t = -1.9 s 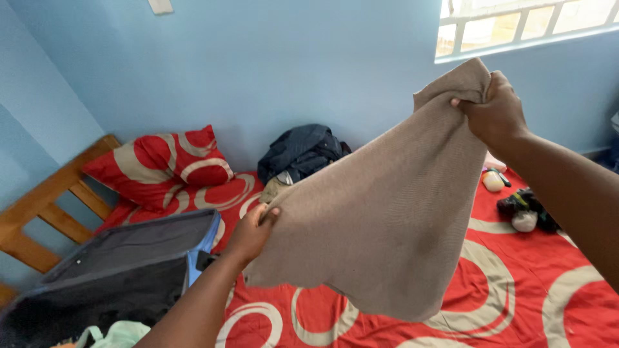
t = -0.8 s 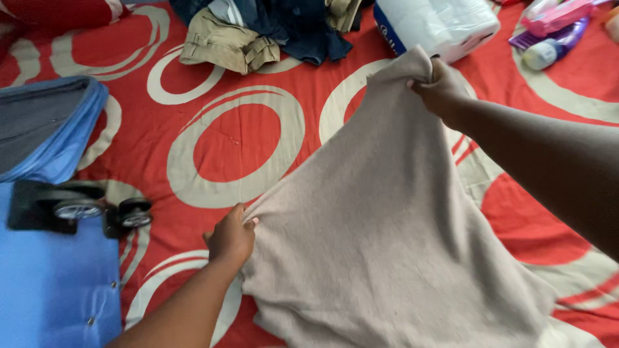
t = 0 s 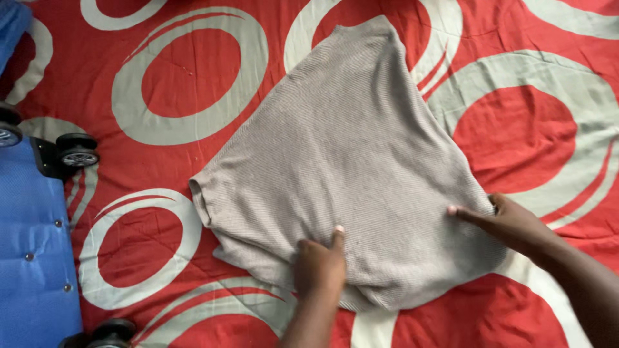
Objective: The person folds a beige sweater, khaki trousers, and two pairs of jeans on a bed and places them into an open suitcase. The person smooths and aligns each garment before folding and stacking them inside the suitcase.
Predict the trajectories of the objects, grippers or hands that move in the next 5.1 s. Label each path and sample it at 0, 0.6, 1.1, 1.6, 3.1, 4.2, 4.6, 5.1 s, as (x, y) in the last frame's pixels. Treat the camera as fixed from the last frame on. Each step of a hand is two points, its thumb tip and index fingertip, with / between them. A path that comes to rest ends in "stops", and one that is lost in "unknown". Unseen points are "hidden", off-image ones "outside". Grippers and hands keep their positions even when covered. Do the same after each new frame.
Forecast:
beige ribbed sweater: (348, 179) (345, 173) (341, 187) (340, 183) (362, 158) (381, 174) (393, 181) (402, 200)
left hand: (341, 230)/(310, 249) (367, 246)/(354, 258) (346, 269)/(340, 281) (247, 229)/(215, 260) (394, 176)/(373, 153) (351, 221)/(308, 213) (383, 248)/(365, 243) (375, 288)/(376, 289)
right hand: (449, 213)/(467, 211) (477, 238)/(460, 233) (476, 249)/(502, 235) (379, 243)/(402, 200) (399, 126)/(367, 145) (421, 172)/(442, 134) (444, 212)/(444, 203) (494, 226)/(472, 241)

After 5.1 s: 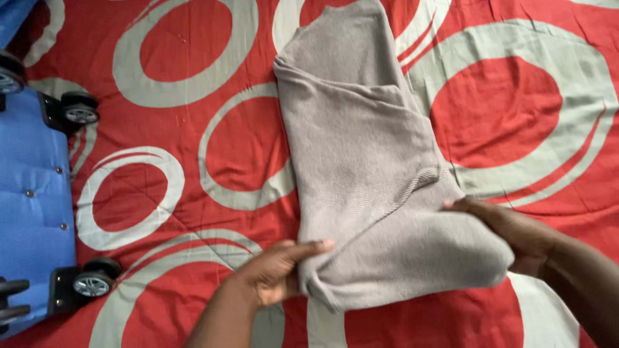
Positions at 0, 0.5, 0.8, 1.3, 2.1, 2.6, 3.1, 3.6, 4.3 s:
beige ribbed sweater: (368, 169) (341, 97) (338, 94) (337, 99) (346, 99) (351, 117) (323, 104) (318, 85) (320, 93)
left hand: (328, 243)/(338, 250) (245, 98)/(254, 107) (324, 139)/(296, 98) (301, 79)/(290, 77) (299, 97)/(265, 101) (313, 172)/(309, 179) (246, 112)/(262, 136) (297, 87)/(264, 60) (279, 80)/(283, 106)
right hand: (453, 199)/(436, 214) (421, 39)/(386, 54) (355, 121)/(352, 92) (338, 74)/(350, 43) (371, 66)/(418, 47) (400, 142)/(405, 161) (416, 78)/(410, 84) (316, 81)/(335, 48) (335, 59)/(361, 70)

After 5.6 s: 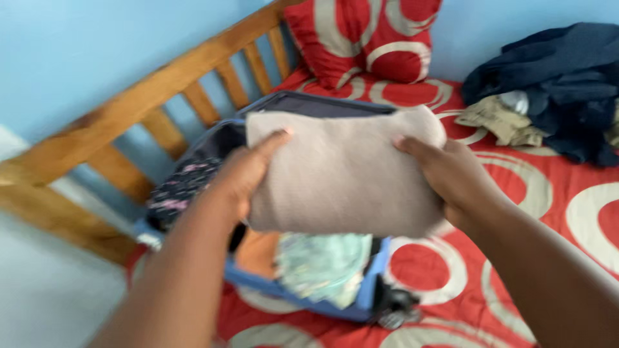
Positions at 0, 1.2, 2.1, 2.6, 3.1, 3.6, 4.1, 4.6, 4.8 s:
beige ribbed sweater: (343, 174) (215, 201) (213, 214) (229, 224) (229, 220) (228, 222) (240, 221) stops
left hand: (288, 129)/(293, 148) (176, 162)/(180, 176) (207, 186)/(207, 165) (220, 192)/(213, 174) (214, 195)/(209, 174) (214, 197)/(209, 176) (210, 192)/(205, 171) (242, 151)/(239, 134) (314, 114)/(311, 94)
right hand: (399, 137)/(403, 147) (236, 194)/(249, 203) (213, 194)/(235, 177) (227, 206)/(251, 192) (225, 207)/(247, 190) (224, 208)/(247, 192) (222, 204)/(250, 189) (251, 165)/(277, 165) (327, 140)/(347, 142)

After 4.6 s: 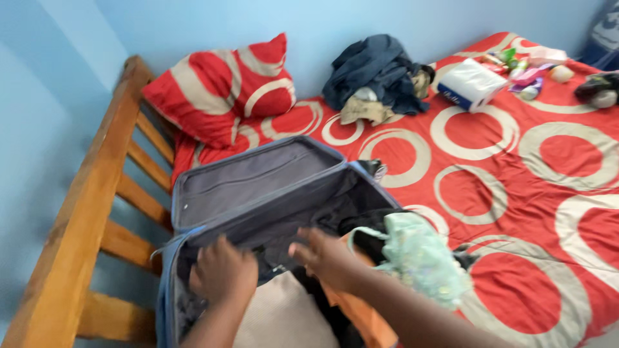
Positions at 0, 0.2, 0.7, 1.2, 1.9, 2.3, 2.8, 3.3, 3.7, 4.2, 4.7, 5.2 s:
khaki trousers: (368, 109) (368, 109) (368, 109) (368, 109) (368, 109) (368, 109) (368, 109) (375, 118) (383, 121) (427, 100) outside outside
left hand: (244, 252)/(223, 240) (316, 168)/(297, 155) (499, 94)/(485, 95) (492, 92)/(483, 95) (424, 106)/(416, 101) (407, 114)/(398, 112) (390, 122)/(376, 107) (374, 121)/(368, 123) (390, 130)/(380, 125) (417, 85)/(407, 90) outside outside
right hand: (291, 250)/(299, 236) (359, 178)/(358, 173) (541, 88)/(522, 90) (545, 79)/(532, 82) (450, 98)/(452, 86) (419, 130)/(424, 116) (424, 129)/(430, 114) (423, 131)/(429, 117) (422, 132)/(428, 118) (454, 179)/(448, 178) (490, 23)/(485, 11) outside

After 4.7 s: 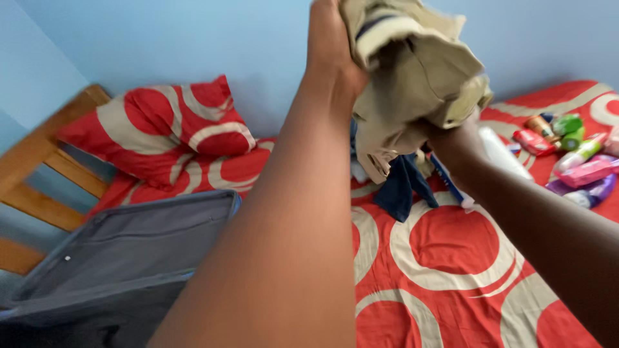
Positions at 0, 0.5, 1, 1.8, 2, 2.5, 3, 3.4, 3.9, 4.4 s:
khaki trousers: (411, 82) (439, 146) outside outside outside outside outside outside outside outside
left hand: outside (452, 101)/(398, 107) outside unknown
right hand: (417, 127)/(418, 105) (445, 113)/(439, 114) outside outside outside outside unknown

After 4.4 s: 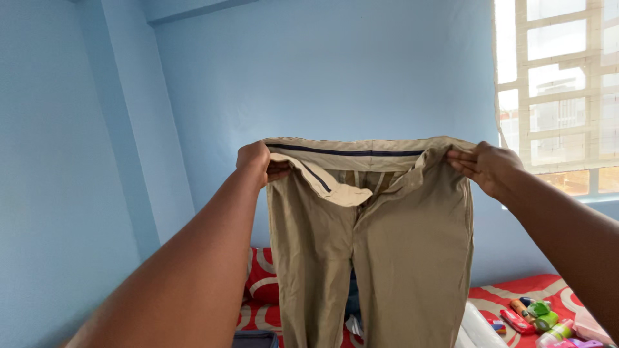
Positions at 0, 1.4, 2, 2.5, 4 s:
khaki trousers: (368, 246) (369, 180) (387, 278) outside outside
left hand: (261, 150)/(276, 153) (156, 27)/(165, 44) (280, 187)/(281, 190) outside/(331, 344) outside
right hand: (474, 151)/(465, 153) outside (455, 178)/(470, 170) outside outside

